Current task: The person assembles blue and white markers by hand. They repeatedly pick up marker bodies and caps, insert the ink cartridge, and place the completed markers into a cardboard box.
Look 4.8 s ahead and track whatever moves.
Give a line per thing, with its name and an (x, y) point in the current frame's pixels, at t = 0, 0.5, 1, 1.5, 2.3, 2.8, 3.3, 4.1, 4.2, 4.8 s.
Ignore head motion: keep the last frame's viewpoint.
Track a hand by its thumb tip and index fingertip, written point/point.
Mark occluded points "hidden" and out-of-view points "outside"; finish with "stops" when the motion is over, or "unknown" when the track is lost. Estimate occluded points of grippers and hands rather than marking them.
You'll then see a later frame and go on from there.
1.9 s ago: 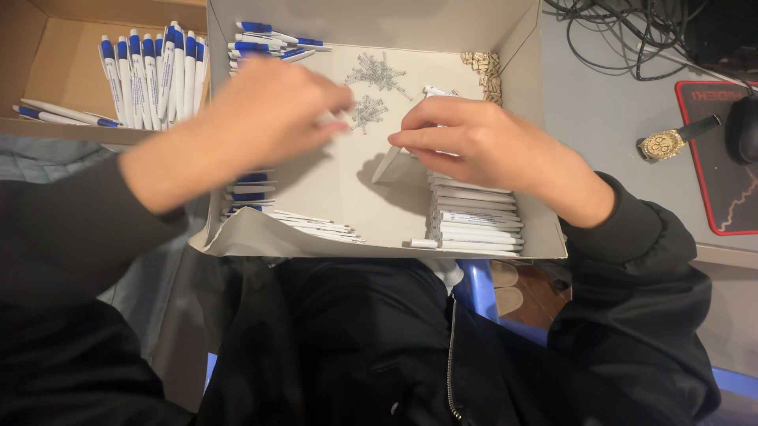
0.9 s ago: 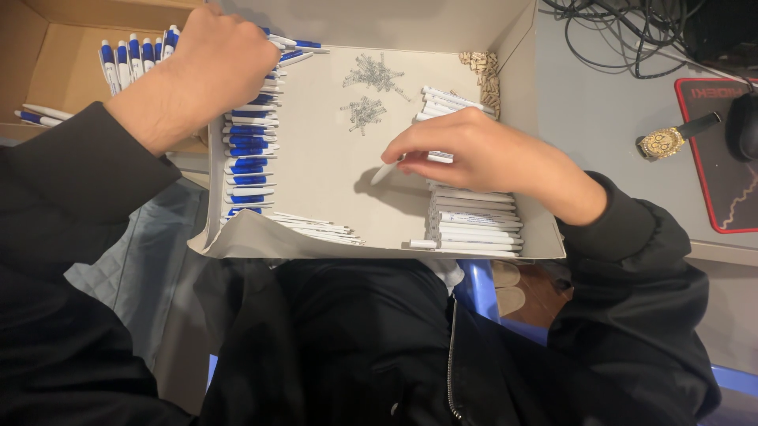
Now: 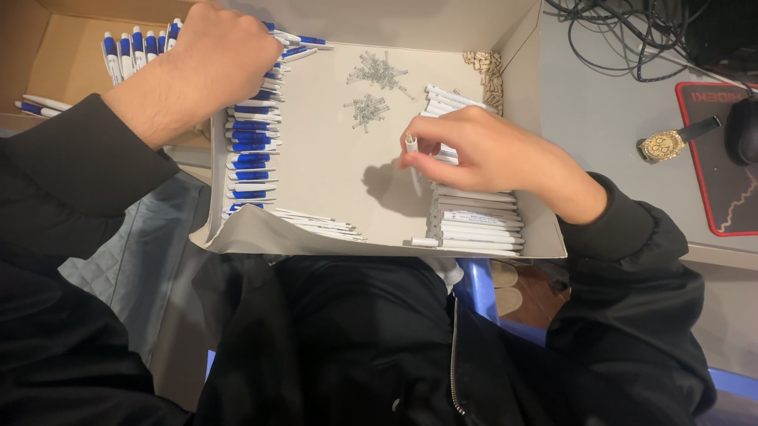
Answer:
white marker barrel: (415, 163) (435, 122) (435, 127) (433, 129) (436, 138) (425, 139) (396, 136) stops
blue and white marker cap: hidden (320, 50) (372, 123) (376, 123) (389, 138) (362, 139) (326, 135) (328, 143) stops
left hand: (242, 56)/(247, 69) (318, 53)/(328, 52) (368, 123)/(381, 125) (373, 126)/(385, 126) (394, 147)/(399, 144) (387, 145)/(397, 148) (337, 138)/(343, 134) (352, 150)/(358, 141) (352, 150)/(360, 143) (346, 133)/(349, 141)
right hand: (414, 155)/(420, 161) (420, 124)/(415, 131) (416, 129)/(409, 133) (413, 134)/(407, 138) (416, 147)/(424, 126) (409, 155)/(419, 124) (443, 143)/(437, 144) (440, 142)/(436, 154) (442, 141)/(438, 158) (437, 152)/(437, 147)

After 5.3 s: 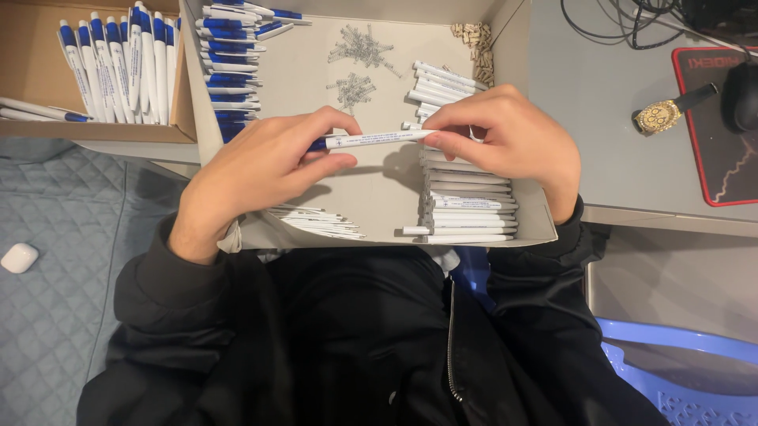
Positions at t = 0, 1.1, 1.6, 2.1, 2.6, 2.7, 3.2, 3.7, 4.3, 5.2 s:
left hand: (349, 159)/(352, 138) (343, 145)/(349, 146) (349, 161)/(354, 147) (346, 161)/(356, 143) (348, 152)/(356, 146) (347, 147)/(355, 149) (350, 161)/(355, 146) (347, 155)/(355, 142) (346, 161)/(357, 137) (331, 151)/(345, 151)

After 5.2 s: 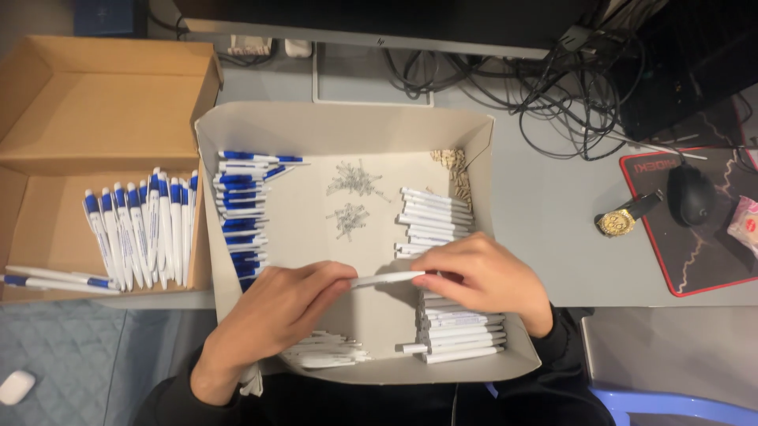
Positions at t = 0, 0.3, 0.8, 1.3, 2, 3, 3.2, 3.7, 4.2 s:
white marker barrel: (386, 278) (372, 282) (379, 261) (366, 258) (259, 167) hidden hidden hidden hidden
blue and white marker cap: (333, 286) (317, 291) (326, 268) (314, 265) (184, 203) hidden hidden hidden hidden
left hand: (343, 287)/(353, 279) (347, 298)/(351, 279) (342, 272)/(351, 270) (341, 273)/(348, 258) (218, 206)/(213, 184) (183, 140)/(161, 130) (182, 119)/(168, 108) (305, 250)/(309, 239) (311, 261)/(312, 260)
right hand: (417, 281)/(408, 276) (414, 276)/(421, 284) (411, 259)/(407, 259) (411, 245)/(410, 257) (431, 213)/(435, 224) (432, 222)/(441, 224) (433, 225)/(441, 223) (431, 232)/(436, 228) (433, 223)/(440, 228)

